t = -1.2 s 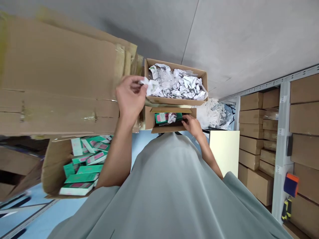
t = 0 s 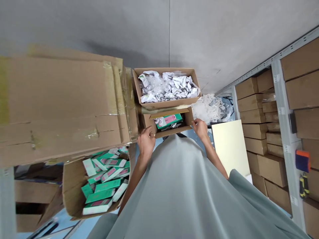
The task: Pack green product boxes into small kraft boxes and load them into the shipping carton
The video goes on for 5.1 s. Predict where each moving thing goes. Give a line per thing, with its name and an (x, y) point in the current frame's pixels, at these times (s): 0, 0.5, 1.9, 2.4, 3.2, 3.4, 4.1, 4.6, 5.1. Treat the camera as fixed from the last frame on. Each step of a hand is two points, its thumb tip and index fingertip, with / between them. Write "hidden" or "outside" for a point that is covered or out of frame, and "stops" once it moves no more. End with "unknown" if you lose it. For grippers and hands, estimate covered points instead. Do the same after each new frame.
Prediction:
small kraft box: (171, 121) (209, 139) (253, 168) (254, 168) (254, 170) (254, 170) (281, 179) stops
orange and blue tape dispenser: (303, 161) (303, 161) (303, 161) (303, 161) (303, 161) (303, 161) (303, 161) (296, 155) (283, 168)
crumpled white paper wad: (160, 122) (197, 131) (240, 155) hidden hidden hidden hidden hidden hidden
crumpled white paper wad: (175, 125) (218, 146) (269, 179) hidden hidden hidden hidden hidden hidden
left hand: (151, 133)/(154, 126) (186, 134)/(190, 130) (235, 156)/(235, 153) (234, 154)/(238, 145) (237, 154)/(236, 152) (237, 153)/(236, 152) (259, 155)/(259, 156) (292, 162)/(294, 163) (274, 169)/(272, 168)
right hand: (193, 122)/(192, 124) (220, 152)/(218, 154) (251, 168)/(250, 166) (249, 170)/(244, 168) (242, 175)/(241, 172) (241, 174)/(240, 172) (285, 168)/(285, 165) (292, 160)/(296, 157) (277, 171)/(271, 166)

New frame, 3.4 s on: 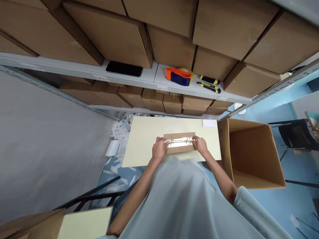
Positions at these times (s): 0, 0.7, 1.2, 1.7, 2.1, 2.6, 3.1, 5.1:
small kraft box: (179, 143) (167, 150) (167, 150) (167, 150) (167, 150) (167, 150) (167, 150) (176, 139)
orange and blue tape dispenser: (179, 76) (179, 76) (176, 75) (176, 115) (182, 138) (177, 155) (175, 164) (181, 137)
left hand: (166, 142)/(166, 140) (167, 125)/(170, 120) (176, 93)/(179, 88) (172, 130)/(173, 128) (173, 153)/(175, 149) (156, 162)/(157, 150) (162, 168)/(165, 168) (165, 138)/(161, 137)
right hand: (193, 141)/(192, 139) (186, 100)/(185, 96) (181, 83)/(181, 75) (177, 125)/(178, 120) (177, 153)/(176, 143) (173, 172)/(174, 160) (179, 177)/(181, 169) (179, 139)/(189, 141)

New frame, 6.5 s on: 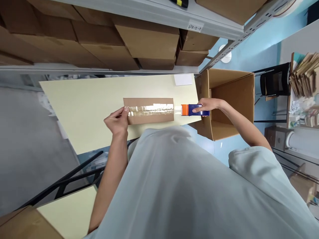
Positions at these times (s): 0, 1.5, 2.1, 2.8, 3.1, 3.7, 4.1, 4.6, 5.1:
small kraft box: (149, 111) (148, 115) (148, 115) (152, 109) (151, 109) (150, 109) (151, 109) (123, 97) (105, 103)
orange and blue tape dispenser: (194, 110) outside outside outside stops
left hand: (128, 109)/(124, 107) (121, 28)/outside (99, 61)/(84, 42) (141, 112)/(129, 109) (149, 112)/(131, 112) (152, 109)/(120, 105) (135, 111)/(133, 110) (100, 109)/(95, 103) (37, 114)/outside
right hand: (190, 114)/(201, 114) outside outside (163, 114)/(171, 102) (163, 104)/(172, 99) (159, 106)/(174, 96) (167, 105)/(171, 98) (146, 112)/(146, 103) (74, 46)/(73, 28)

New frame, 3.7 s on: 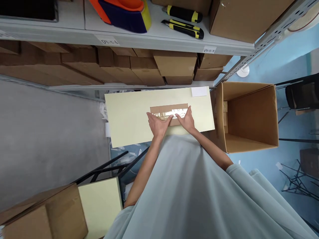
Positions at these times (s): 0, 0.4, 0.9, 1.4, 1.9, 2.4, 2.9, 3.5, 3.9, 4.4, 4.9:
small kraft box: (169, 114) (169, 115) (150, 104) (138, 109) (138, 109) (138, 109) (138, 109) (138, 109) (138, 109) (138, 109) (138, 105)
orange and blue tape dispenser: (122, 13) (122, 13) (122, 13) (122, 13) outside (157, 101) (161, 116) (182, 122) (186, 115) (185, 117) (184, 119)
left hand: (171, 115)/(148, 111) (157, 116)/(156, 115) (134, 113)/(132, 108) (101, 113)/(76, 104) (82, 98)/(42, 78) (120, 128)/(113, 117) (134, 135)/(139, 131) (152, 137)/(156, 137) (147, 130)/(149, 130) (148, 121)/(138, 120) (158, 112)/(146, 110)
right hand: (176, 112)/(190, 105) (183, 112)/(187, 107) (165, 117)/(166, 109) (128, 70)/(130, 60) (122, 17)/(125, 0) (159, 114)/(159, 104) (172, 121)/(166, 118) (185, 129)/(186, 123) (187, 121)/(188, 116) (185, 122)/(187, 117) (184, 125)/(186, 122)

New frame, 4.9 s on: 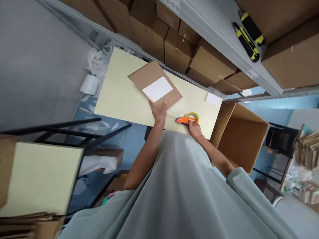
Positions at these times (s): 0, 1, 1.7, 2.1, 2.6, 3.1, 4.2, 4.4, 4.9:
small kraft box: (156, 86) (164, 95) (165, 97) (165, 100) (164, 101) (162, 98) (166, 106) (164, 107) (163, 105)
orange and blue tape dispenser: (187, 119) (194, 107) (183, 120) (200, 127) (194, 115) (188, 120) (193, 118) stops
left hand: (169, 102)/(157, 93) (157, 107)/(152, 96) (187, 105)/(186, 98) (182, 113)/(184, 109) (168, 122)/(175, 118) (180, 108)/(180, 104) (176, 124)/(176, 110) (176, 122)/(176, 109) (178, 118)/(175, 105)
right hand: (185, 126)/(188, 123) (196, 111)/(193, 108) (186, 124)/(180, 121) (201, 131)/(199, 128) (196, 120)/(193, 115) (190, 126)/(187, 122) (193, 125)/(192, 120) (192, 126)/(191, 120) (190, 121)/(192, 118)

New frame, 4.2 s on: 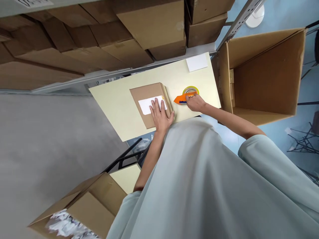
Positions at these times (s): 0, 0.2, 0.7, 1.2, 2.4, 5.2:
small kraft box: (151, 104) (151, 105) (149, 105) (144, 109) (151, 106) (154, 102)
orange and blue tape dispenser: (186, 96) (186, 97) (185, 96) (145, 56) hidden hidden
left hand: (173, 113)/(163, 101) (172, 111)/(163, 100) (171, 107)/(158, 96) (159, 90)/(148, 72) (151, 121)/(143, 116) (140, 104)/(139, 109)
right hand: (190, 103)/(188, 98) (189, 104)/(187, 99) (185, 101)/(186, 96) (153, 70)/(159, 59) (178, 99)/(177, 101) (175, 96)/(178, 94)

